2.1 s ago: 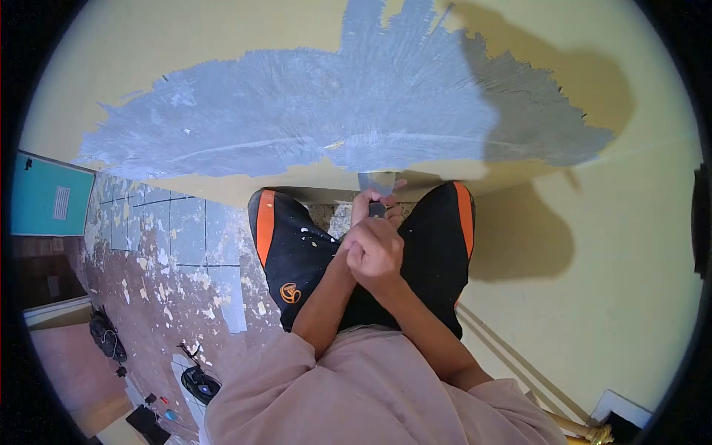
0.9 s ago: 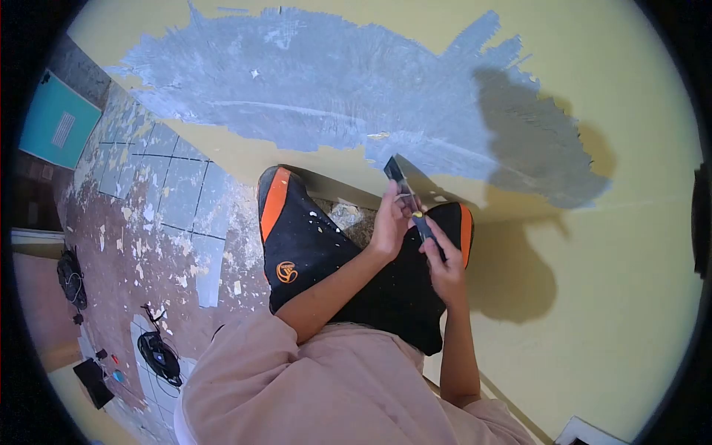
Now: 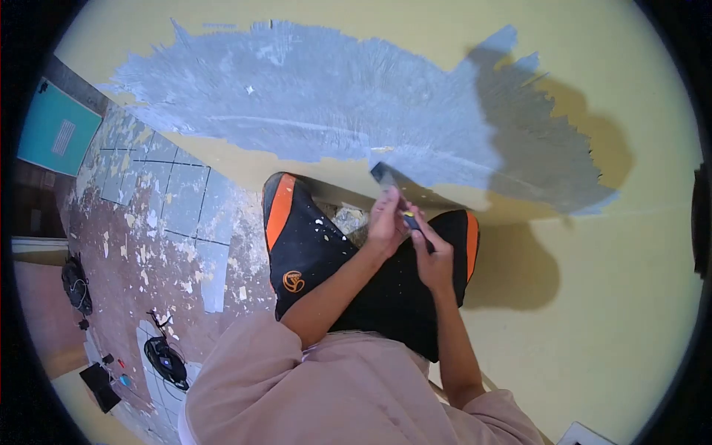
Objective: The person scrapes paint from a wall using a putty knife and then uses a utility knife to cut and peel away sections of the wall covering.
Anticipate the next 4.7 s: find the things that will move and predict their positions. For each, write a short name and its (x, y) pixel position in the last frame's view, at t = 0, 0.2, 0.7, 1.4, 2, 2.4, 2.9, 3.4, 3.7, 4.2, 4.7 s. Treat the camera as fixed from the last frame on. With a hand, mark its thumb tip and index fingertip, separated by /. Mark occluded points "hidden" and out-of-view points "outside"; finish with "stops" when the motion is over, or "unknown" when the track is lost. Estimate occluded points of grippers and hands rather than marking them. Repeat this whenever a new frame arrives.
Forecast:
putty knife with black and yellow handle: (402, 206) (394, 206) (370, 200) (387, 206) (388, 207) (408, 216) (370, 197) (392, 208) (385, 207) (370, 191) (376, 199)
left hand: (380, 184)/(395, 192) (374, 185)/(392, 190) (360, 182)/(377, 188) (369, 185)/(385, 191) (374, 185)/(387, 192) (393, 193)/(404, 200) (355, 178)/(375, 184) (371, 182)/(391, 190) (360, 179)/(384, 187) (359, 171)/(381, 179) (356, 179)/(380, 189)
right hand: (410, 230)/(411, 211) (405, 226)/(405, 207) (394, 225)/(396, 208) (398, 225)/(400, 206) (397, 228)/(398, 212) (413, 242)/(417, 223) (389, 221)/(390, 201) (398, 226)/(400, 210) (396, 224)/(396, 207) (395, 215)/(395, 196) (394, 218)/(395, 200)

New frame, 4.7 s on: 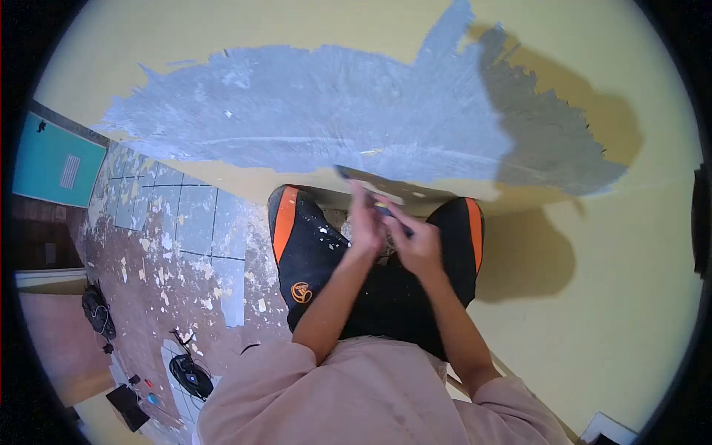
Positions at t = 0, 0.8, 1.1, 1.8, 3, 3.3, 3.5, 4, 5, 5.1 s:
putty knife with black and yellow handle: (375, 201) (392, 207) (389, 207) (392, 211) (400, 206) (410, 210) (351, 198) (310, 185) (501, 232) (511, 235)
left hand: (353, 184)/(379, 191) (366, 187)/(388, 189) (363, 185)/(386, 192) (366, 187)/(387, 197) (381, 188)/(405, 194) (381, 188)/(402, 197) (330, 181)/(357, 190) (288, 171)/(319, 181) (439, 218)/(445, 225) (435, 222)/(440, 229)
right hand: (393, 219)/(393, 201) (395, 223)/(395, 207) (401, 224)/(401, 209) (400, 224)/(400, 209) (417, 222)/(417, 205) (413, 224)/(414, 207) (374, 216)/(375, 198) (338, 205)/(333, 183) (515, 252)/(515, 237) (519, 247)/(519, 231)

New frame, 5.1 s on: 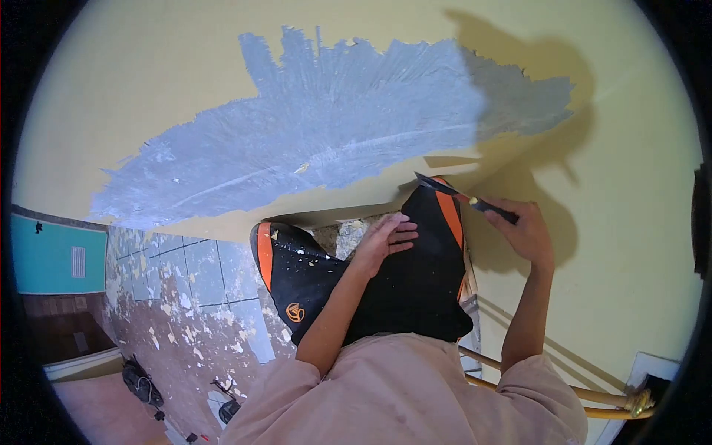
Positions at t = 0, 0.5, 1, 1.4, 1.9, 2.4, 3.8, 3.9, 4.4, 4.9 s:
putty knife with black and yellow handle: (468, 199) (417, 189) (443, 216) (465, 203) (489, 179) (504, 166) (501, 174) (510, 170) (501, 174) (497, 180)
left hand: (394, 211)/(404, 216) (365, 211)/(372, 213) (448, 245)/(440, 223) (459, 226)/(449, 201) (481, 198)/(484, 194) (486, 180)/(488, 184) (495, 190)/(498, 192) stops
right hand: (480, 209)/(477, 193) (439, 202)/(439, 191) (433, 246)/(446, 222) (453, 214)/(459, 196) (477, 191)/(485, 175) (488, 179)/(496, 165) (495, 188)/(505, 172) (496, 186)/(504, 170) (495, 187)/(500, 173) (489, 191)/(497, 177)

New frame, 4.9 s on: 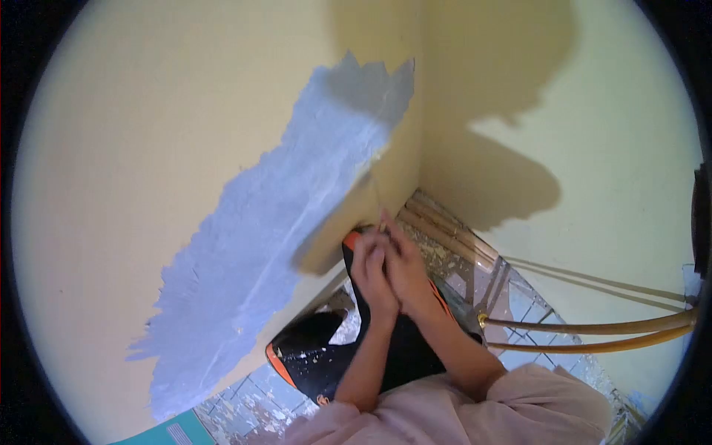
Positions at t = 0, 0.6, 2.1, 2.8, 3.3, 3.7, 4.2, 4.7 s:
putty knife with black and yellow handle: (382, 217) (388, 206) (409, 175) (413, 167) (416, 158) (420, 166) (414, 170) (416, 176)
left hand: (375, 237)/(384, 229) (380, 231)/(391, 228) (400, 198)/(412, 194) (397, 194)/(408, 189) (411, 180)/(418, 175) (416, 181)/(424, 177) (408, 185)/(419, 182) (412, 175)/(419, 173)
right hand: (383, 233)/(386, 205) (387, 222)/(389, 196) (411, 185)/(415, 158) (407, 186)/(410, 161) (415, 182)/(416, 154) (419, 175)/(420, 147) (414, 180)/(415, 151) (416, 183)/(417, 157)

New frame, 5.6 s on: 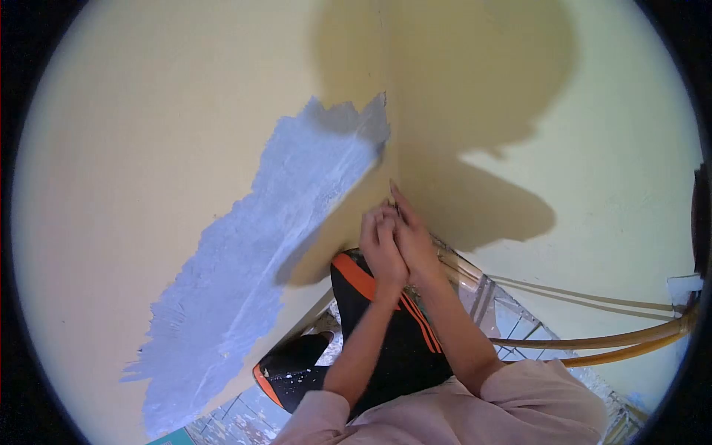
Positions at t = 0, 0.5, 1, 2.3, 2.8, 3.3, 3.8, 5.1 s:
putty knife with black and yellow handle: (393, 195) (387, 196) (373, 197) (370, 194) (387, 174) (390, 170) (390, 175) (333, 325)
left hand: (383, 214)/(392, 212) (383, 210)/(392, 208) (369, 222)/(377, 214) (369, 216)/(375, 214) (382, 199)/(390, 199) (370, 193)/(383, 194) (372, 201)/(386, 199) (309, 312)/(337, 301)
right hand: (388, 212)/(390, 186) (386, 206)/(388, 178) (377, 210)/(382, 175) (374, 207)/(377, 174) (386, 205)/(386, 172) (380, 193)/(386, 162) (384, 195)/(393, 161) (348, 354)/(332, 330)

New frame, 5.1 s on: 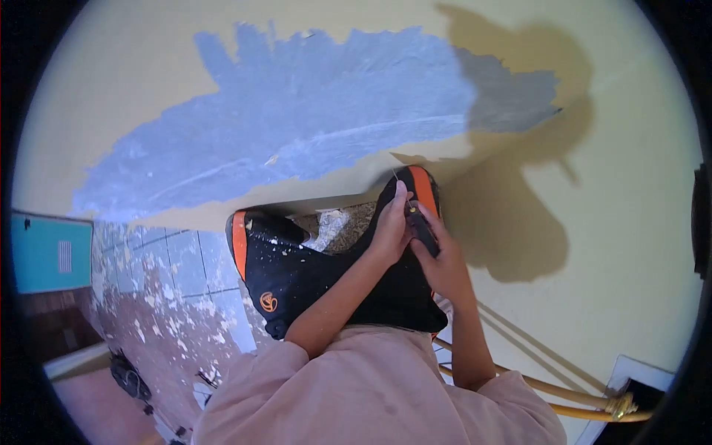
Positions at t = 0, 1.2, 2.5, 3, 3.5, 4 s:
putty knife with black and yellow handle: (413, 208) (370, 188) (330, 211) (346, 201) (332, 199) (327, 200)
left hand: (395, 183)/(416, 195) (383, 174)/(392, 175) (326, 183)/(345, 178) (316, 186)/(342, 188) (311, 185)/(333, 185) (309, 186)/(328, 187)
right hand: (416, 239)/(424, 208) (382, 208)/(382, 191) (331, 244)/(332, 225) (361, 220)/(358, 197) (341, 211)/(344, 199) (343, 216)/(345, 204)

